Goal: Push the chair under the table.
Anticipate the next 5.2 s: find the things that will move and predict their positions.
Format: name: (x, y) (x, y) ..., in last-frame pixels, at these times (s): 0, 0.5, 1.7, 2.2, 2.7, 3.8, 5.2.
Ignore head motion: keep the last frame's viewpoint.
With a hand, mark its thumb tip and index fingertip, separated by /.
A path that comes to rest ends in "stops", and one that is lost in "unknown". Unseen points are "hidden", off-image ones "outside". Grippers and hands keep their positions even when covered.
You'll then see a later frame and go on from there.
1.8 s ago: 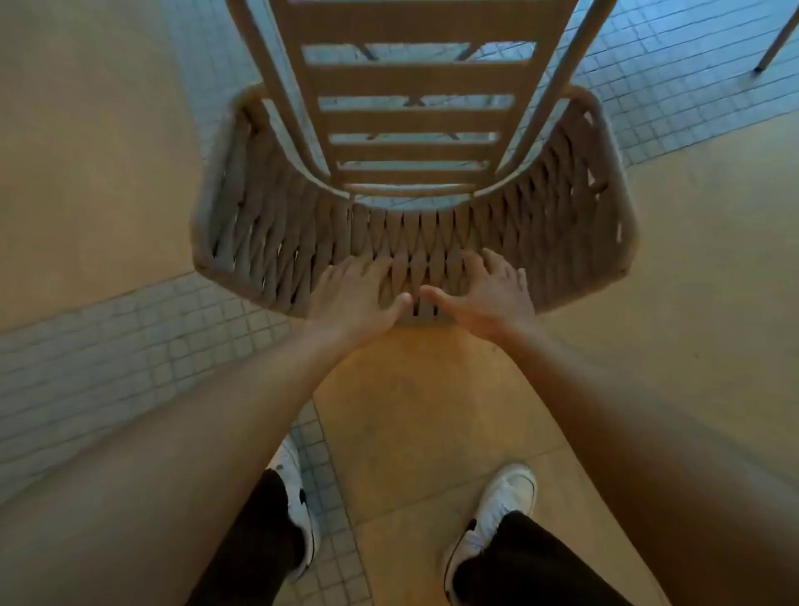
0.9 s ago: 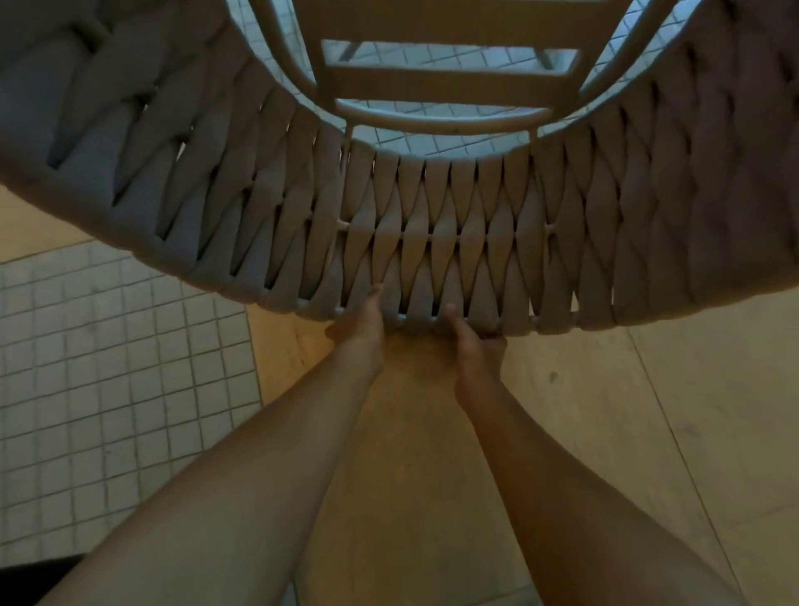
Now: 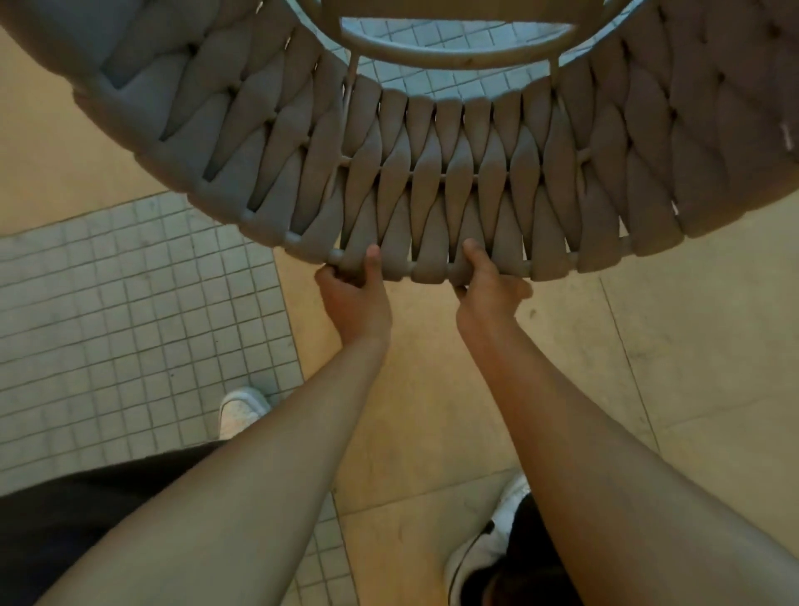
woven chair with bare slatted seat: (452, 60) outside outside outside outside outside outside
left hand: (373, 247)/(346, 260) (405, 311)/(385, 191) unknown
right hand: (459, 242)/(498, 265) (518, 207)/(597, 256) unknown

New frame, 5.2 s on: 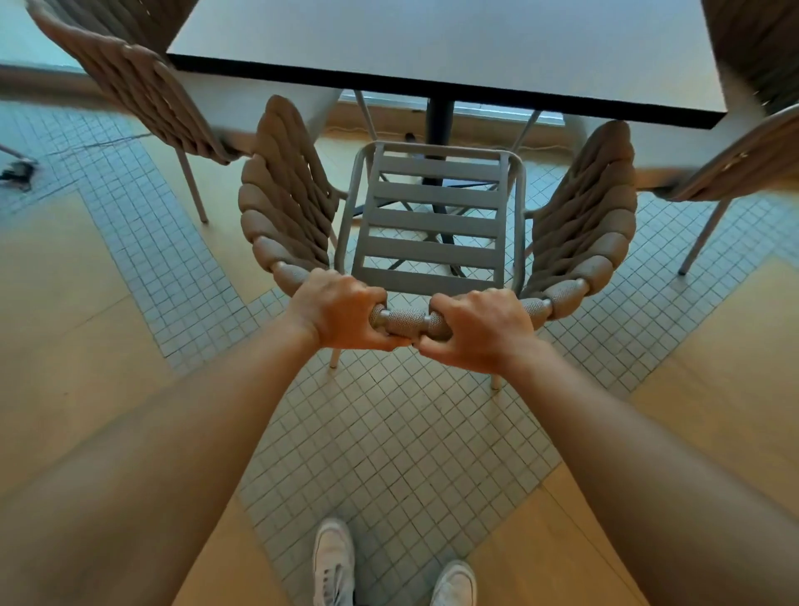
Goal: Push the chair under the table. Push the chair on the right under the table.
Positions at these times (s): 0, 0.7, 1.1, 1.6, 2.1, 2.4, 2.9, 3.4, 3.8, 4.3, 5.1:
woven chair with bare slatted seat: (431, 237) (430, 235) (433, 238) (434, 238) (434, 238) (434, 238) (432, 237) (433, 219) stops
left hand: (409, 336)/(374, 311) (349, 280)/(262, 260) (353, 284)/(266, 265) (390, 287)/(321, 295) (383, 295)/(333, 295) (381, 294)/(305, 291) (374, 287)/(284, 289) (404, 326)/(385, 287) (476, 340)/(456, 284) outside/(720, 259) outside
right hand: (417, 333)/(443, 322) (522, 296)/(614, 288) (523, 299)/(608, 297) (476, 302)/(538, 323) (474, 311)/(531, 323) (469, 305)/(527, 323) (463, 301)/(532, 335) (452, 345)/(502, 301) (511, 375)/(552, 324) outside outside

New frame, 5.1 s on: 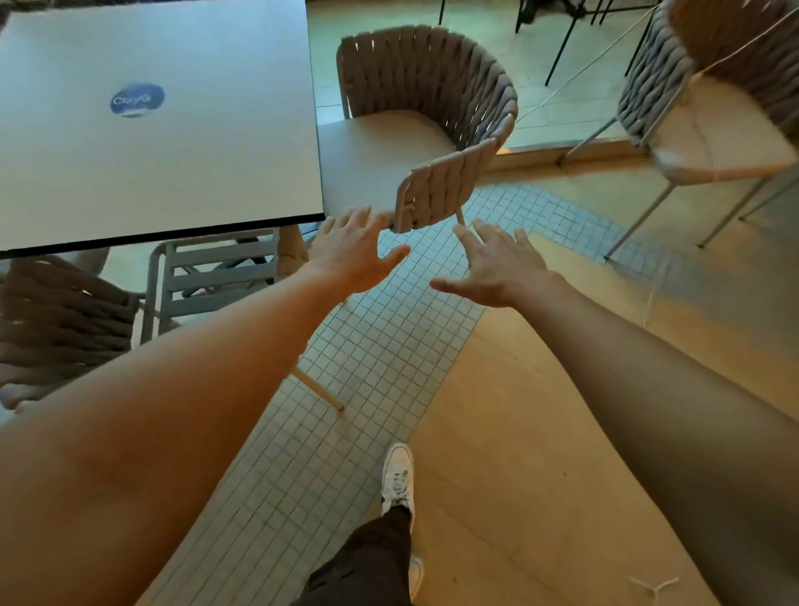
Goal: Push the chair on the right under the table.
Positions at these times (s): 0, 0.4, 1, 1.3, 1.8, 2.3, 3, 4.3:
woven chair with cushioned seat: (406, 147) (406, 147) (406, 147) (406, 147) (406, 147) (406, 147) (419, 114) (396, 117)
left hand: (405, 248)/(388, 213) (433, 180)/(415, 152) (515, 132)/(486, 111) (528, 125)/(496, 106) (502, 127)/(470, 112) (497, 142)/(464, 131) (506, 144)/(490, 147) (471, 154)/(455, 156)
right hand: (431, 279)/(458, 221) (458, 200)/(478, 145) (541, 142)/(535, 86) (550, 131)/(538, 75) (523, 129)/(502, 83) (510, 137)/(473, 109) (509, 126)/(503, 129) (478, 143)/(473, 140)

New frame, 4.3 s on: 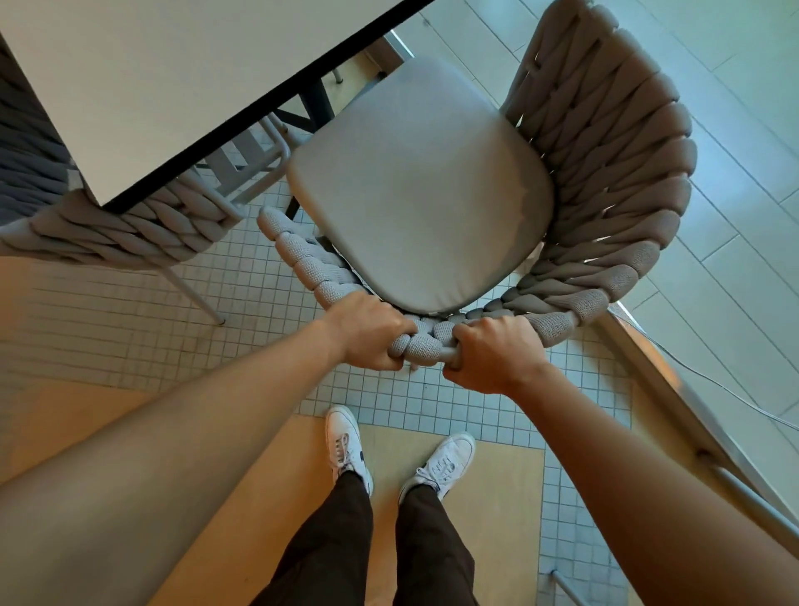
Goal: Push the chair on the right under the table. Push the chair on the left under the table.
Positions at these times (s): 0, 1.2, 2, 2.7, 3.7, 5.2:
left hand: (408, 358)/(414, 330) (448, 361)/(450, 320) (499, 351)/(480, 320) (476, 372)/(471, 315) (113, 404)/(78, 334) outside
right hand: (444, 359)/(464, 345) (486, 342)/(499, 325) (517, 334)/(527, 320) (503, 370)/(509, 299) (93, 428)/(129, 290) outside

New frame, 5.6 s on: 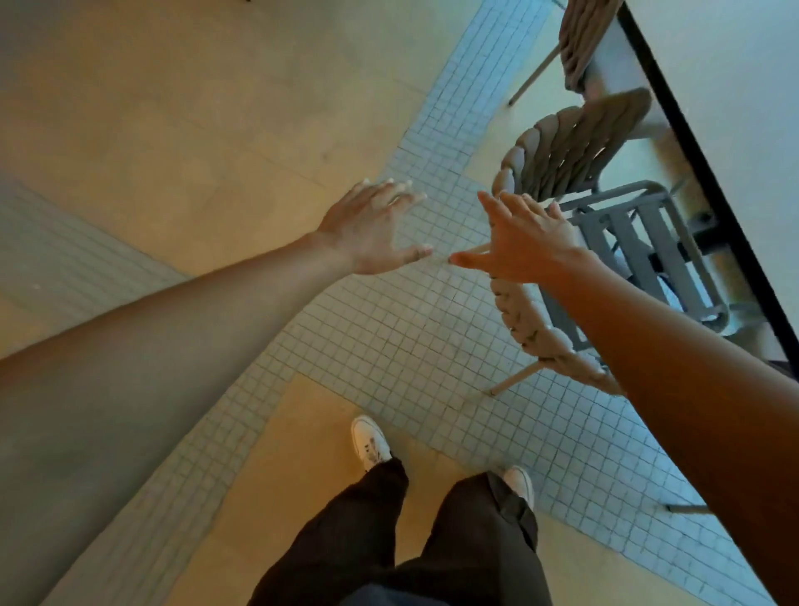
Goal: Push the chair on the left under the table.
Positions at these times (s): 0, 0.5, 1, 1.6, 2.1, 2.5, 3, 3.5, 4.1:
woven chair with cushioned seat: (602, 50) (602, 50) (602, 50) (602, 50) (602, 50) (602, 50) (602, 50) (602, 50) (672, 11)
left hand: (431, 247)/(420, 189) (381, 151)/(383, 103) (419, 42)/(424, 3) outside outside outside outside outside outside
right hand: (451, 258)/(483, 187) (412, 169)/(449, 114) (447, 55)/(490, 17) outside outside outside outside outside outside

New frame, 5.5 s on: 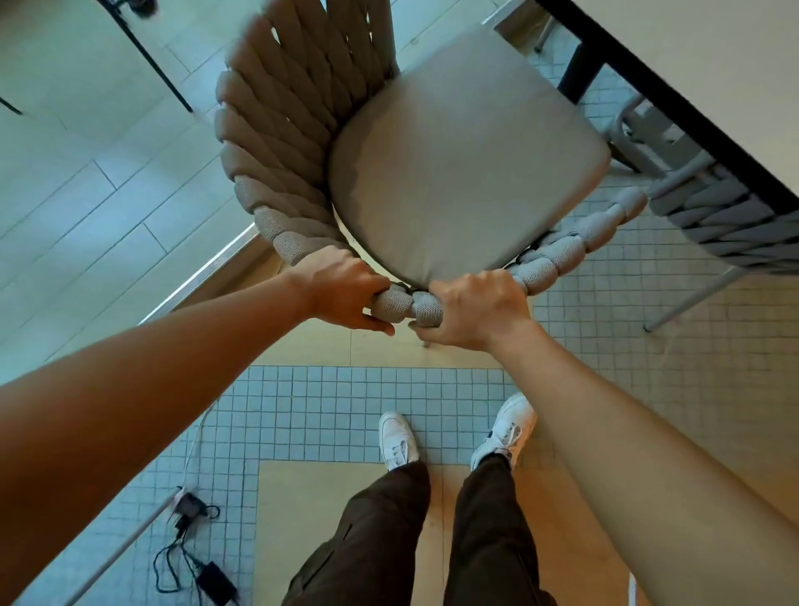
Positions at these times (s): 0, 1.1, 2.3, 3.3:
woven chair with cushioned seat: (431, 162) (440, 155) (442, 148) (446, 156)
left hand: (397, 326)/(391, 283) (369, 293)/(389, 251) (429, 309)/(424, 264) (460, 302)/(436, 272)
right hand: (410, 328)/(441, 297) (386, 319)/(414, 276) (446, 306)/(478, 274) (484, 316)/(473, 272)

